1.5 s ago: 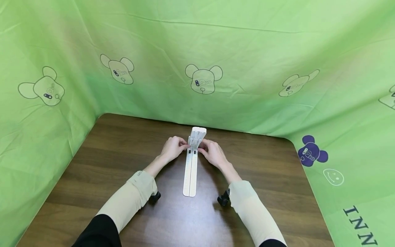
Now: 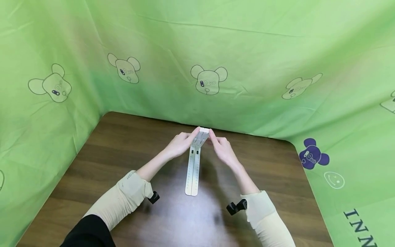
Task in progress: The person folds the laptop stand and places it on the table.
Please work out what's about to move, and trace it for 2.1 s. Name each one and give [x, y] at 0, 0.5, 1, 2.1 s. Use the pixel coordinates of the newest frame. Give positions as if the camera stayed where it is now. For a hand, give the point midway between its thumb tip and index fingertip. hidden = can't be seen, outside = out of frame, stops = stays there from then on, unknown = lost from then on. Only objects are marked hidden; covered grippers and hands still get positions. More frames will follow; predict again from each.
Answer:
left hand: [209, 133] [210, 141] [205, 149] [200, 177]
right hand: [218, 134] [216, 144] [215, 152] [208, 178]

